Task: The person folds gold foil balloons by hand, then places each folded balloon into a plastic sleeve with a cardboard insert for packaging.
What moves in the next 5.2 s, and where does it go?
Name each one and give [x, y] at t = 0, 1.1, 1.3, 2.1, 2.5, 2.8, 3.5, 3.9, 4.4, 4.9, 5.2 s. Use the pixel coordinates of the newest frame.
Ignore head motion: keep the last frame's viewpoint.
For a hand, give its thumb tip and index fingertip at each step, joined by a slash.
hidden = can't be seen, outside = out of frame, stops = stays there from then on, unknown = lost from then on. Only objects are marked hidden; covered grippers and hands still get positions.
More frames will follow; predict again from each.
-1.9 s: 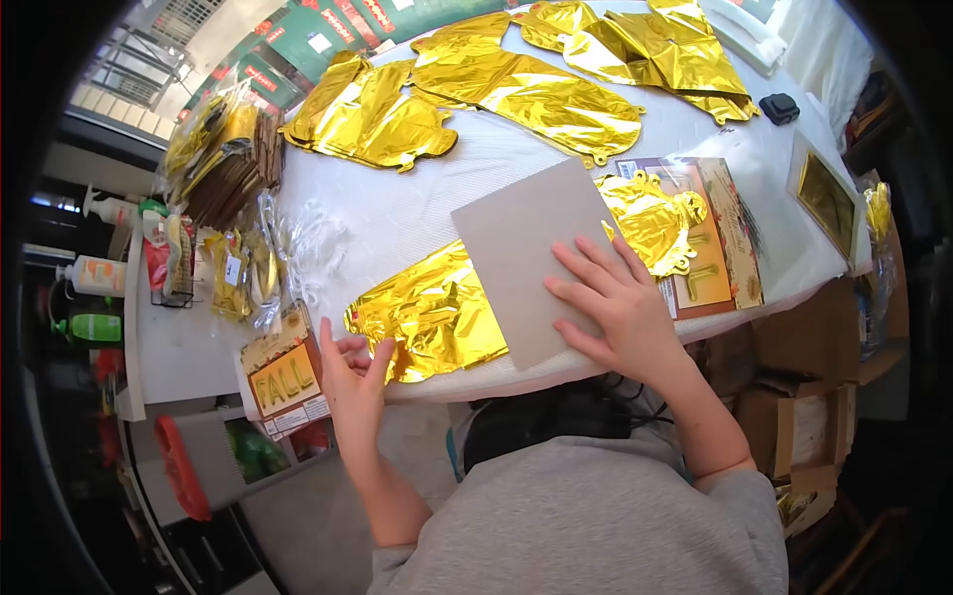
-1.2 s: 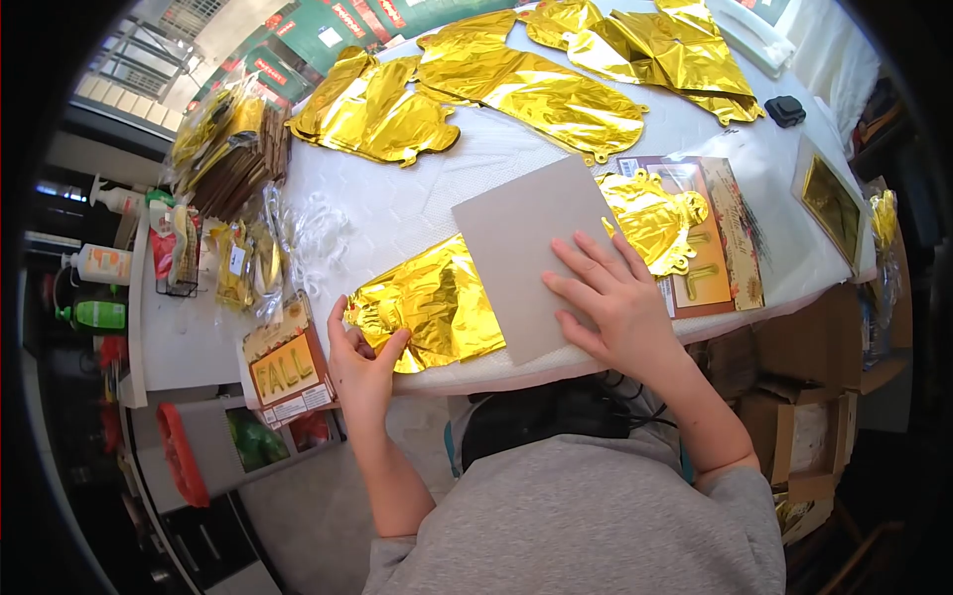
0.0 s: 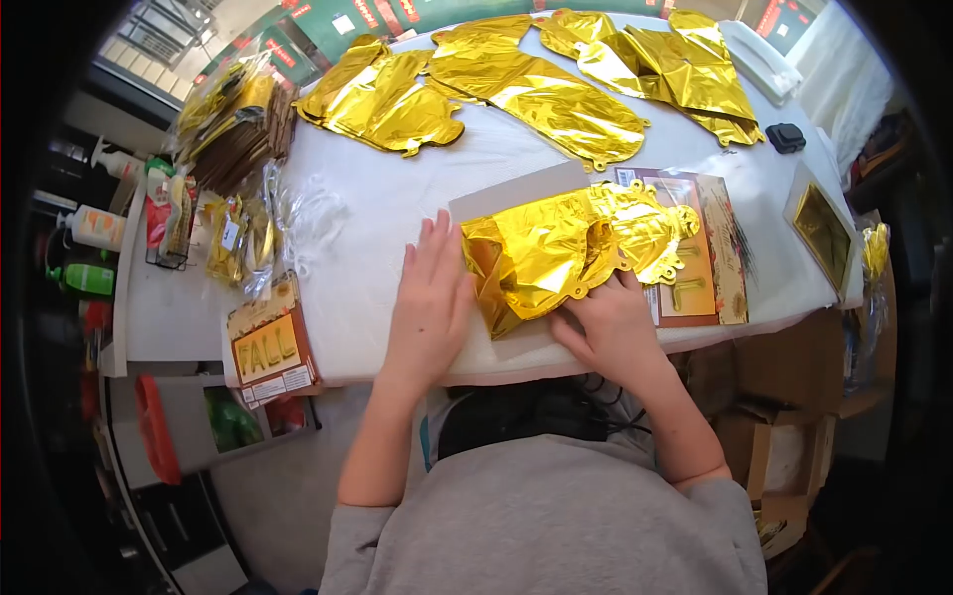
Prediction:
gold foil balloon: [554, 250] [567, 251] [568, 251] [581, 238] [585, 238] [583, 237] [575, 240] [575, 242] [592, 242] [606, 241] [614, 241]
grey cardboard insert: [536, 260] [553, 250] [552, 251] [551, 247] [551, 248] [552, 248] [550, 250] [550, 250] [564, 261] [572, 273] [635, 357]
right hand: [556, 316]/[551, 289] [600, 297]/[601, 280] [599, 297]/[602, 286] [594, 294]/[590, 272] [601, 299]/[598, 283] [607, 291]/[608, 280] [559, 241]/[568, 194] [600, 228]/[621, 181] [586, 356]/[595, 331] [613, 352]/[608, 333] [686, 412]/[678, 401]

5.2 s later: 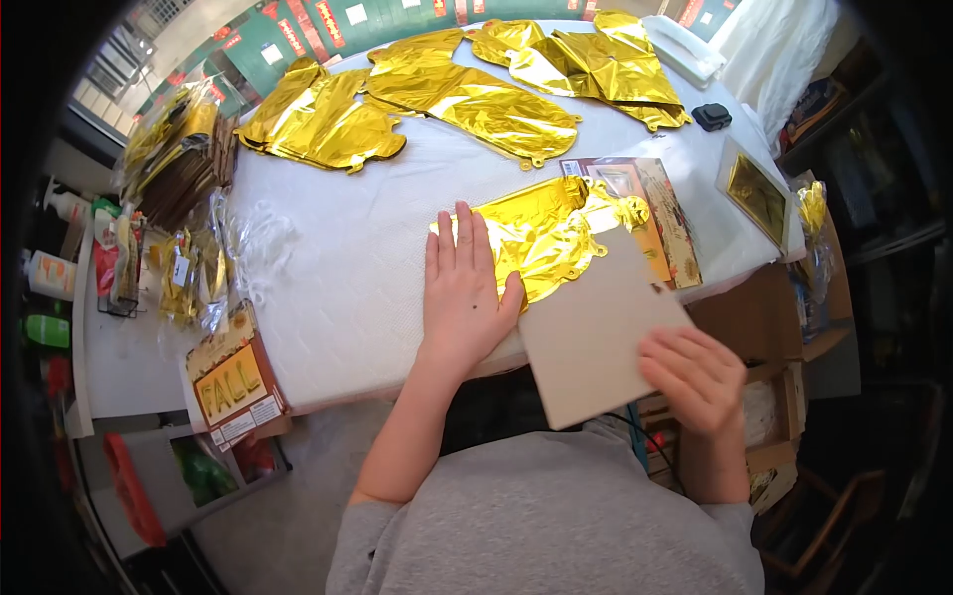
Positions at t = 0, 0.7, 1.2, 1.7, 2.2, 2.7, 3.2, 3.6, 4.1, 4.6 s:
gold foil balloon: [560, 229] [576, 227] [593, 222] [598, 215] [598, 211] [593, 215] [592, 230] stops
grey cardboard insert: [599, 330] [458, 265] [487, 248] [492, 243] [495, 256] stops
right hand: [659, 370]/[649, 361] [543, 306]/[517, 279] [568, 300]/[544, 259] [551, 316]/[545, 266] [603, 279]/[580, 257] [614, 262]/[594, 238] [582, 198]/[574, 169] [570, 213]/[579, 183] [570, 216]/[575, 190] [576, 213]/[579, 194]

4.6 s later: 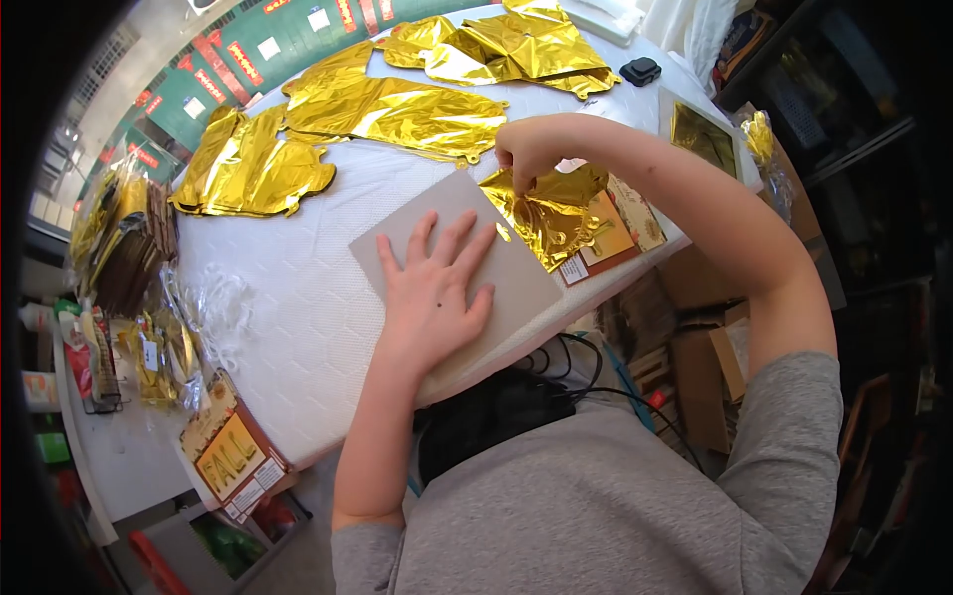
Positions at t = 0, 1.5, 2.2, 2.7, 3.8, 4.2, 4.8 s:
gold foil balloon: [548, 216] [494, 254] [465, 251] [458, 260] [452, 268] stops
grey cardboard insert: [454, 269] [453, 268] [442, 273] [442, 275] [441, 342] [302, 347] [297, 346]
left hand: [482, 290]/[485, 228] [479, 292]/[457, 210] [472, 284]/[404, 204] [461, 307]/[392, 239] [467, 424]/[458, 392] [390, 407]/[369, 363] unknown
right hand: [523, 200]/[522, 181] [478, 204]/[482, 217] [476, 262]/[464, 199] [478, 264]/[458, 207] unknown

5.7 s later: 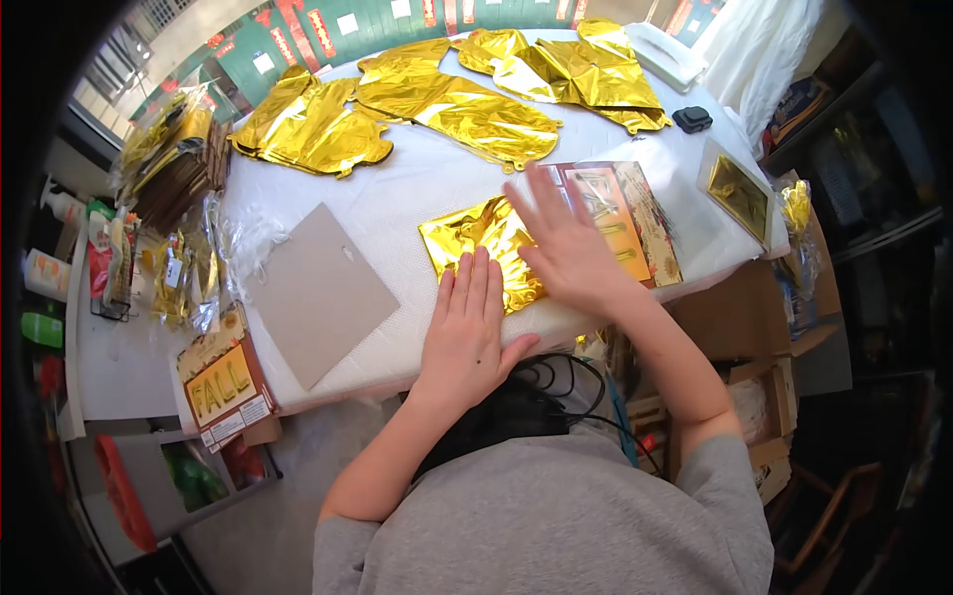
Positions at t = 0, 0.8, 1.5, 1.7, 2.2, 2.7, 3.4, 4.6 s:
gold foil balloon: [479, 250] [486, 282] [498, 308] [484, 338] [474, 324] [567, 279] [614, 272] [483, 270]
grey cardboard insert: [319, 295] [319, 295] [319, 295] [319, 295] [319, 295] [324, 298] [425, 282] [425, 282]
small white ribbon bundle: hidden hidden hidden hidden hidden hidden [298, 265] [408, 290]
left hand: [530, 333]/[493, 259] [502, 353]/[486, 291] [458, 371]/[470, 323] [406, 360]/[449, 331] [399, 339]/[422, 304] [390, 375]/[358, 334] [302, 269]/[291, 256] [368, 298]/[378, 276]
right hand: [524, 244]/[509, 185] [555, 329]/[556, 244] [539, 347]/[543, 277] [545, 315]/[508, 248] [515, 322]/[500, 285] [608, 289]/[607, 252] [656, 287]/[650, 260] [520, 256]/[522, 222]

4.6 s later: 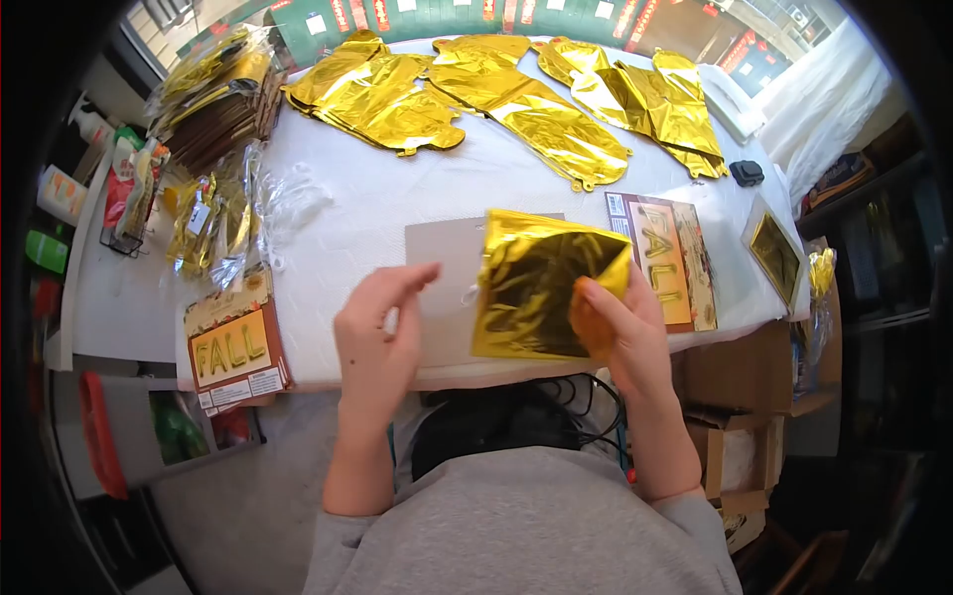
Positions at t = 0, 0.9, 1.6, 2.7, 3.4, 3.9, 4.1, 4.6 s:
gold foil balloon: [548, 287] [511, 291] [497, 294] [485, 332] [450, 356] [464, 385] [483, 396] [487, 397]
grey cardboard insert: [479, 290] [479, 290] [485, 284] [484, 323] [450, 348] [466, 378] [488, 387] [490, 386]
clear plastic sleeve: hidden hidden hidden [651, 270] [598, 281] [536, 258] [516, 248] [518, 242]
left hand: [427, 293]/[442, 272] [482, 296]/[469, 242] [485, 306]/[466, 250] [475, 378]/[487, 308] [450, 391]/[458, 331] [452, 410]/[468, 363] [461, 420]/[490, 380] [462, 432]/[499, 383]
right hand: [590, 282]/[593, 247] [545, 272]/[555, 255] [515, 288]/[526, 231] [640, 319]/[651, 291] [580, 332]/[571, 297] [551, 299]/[530, 267] [531, 310]/[518, 277] [530, 307]/[522, 284]

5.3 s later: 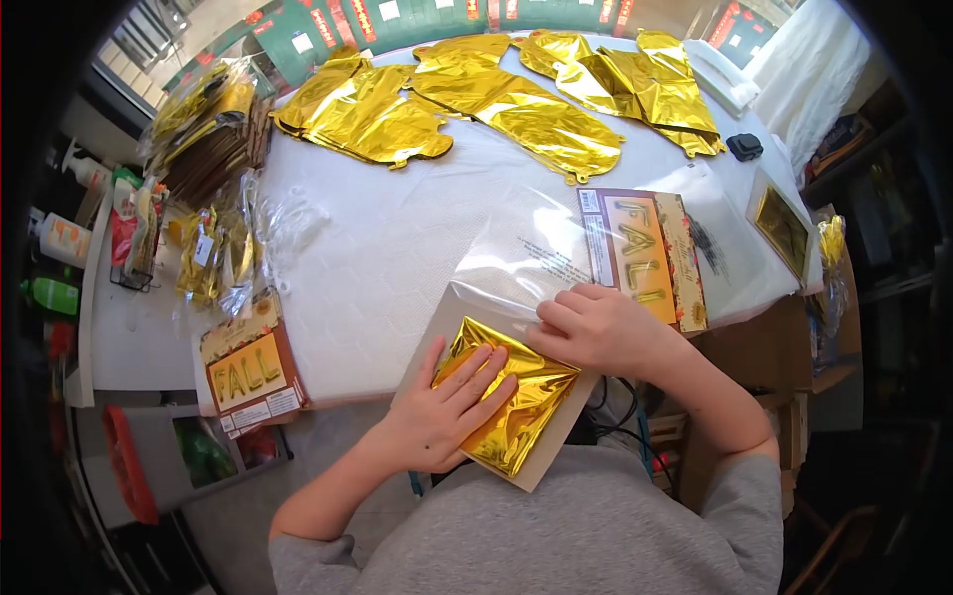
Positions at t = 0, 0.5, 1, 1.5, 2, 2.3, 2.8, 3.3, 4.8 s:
gold foil balloon: [497, 394] [496, 393] [495, 391] [493, 384] [501, 373] [503, 375] [547, 319] [563, 271] [477, 290]
grey cardboard insert: [499, 385] [497, 384] [496, 382] [493, 378] [501, 366] [505, 365] [547, 309] [558, 274] [471, 289]
clear plastic sleeve: [524, 260] [525, 258] [524, 268] [525, 276] [532, 282] [529, 292] [550, 300] [558, 274] [471, 289]
right hand: [558, 341]/[545, 332] [589, 347]/[585, 334] [569, 360]/[561, 347] [528, 359]/[512, 338] [536, 357]/[521, 336] [524, 328]/[491, 283] [515, 339]/[484, 289] [530, 341]/[485, 290] [513, 170]/[516, 168]

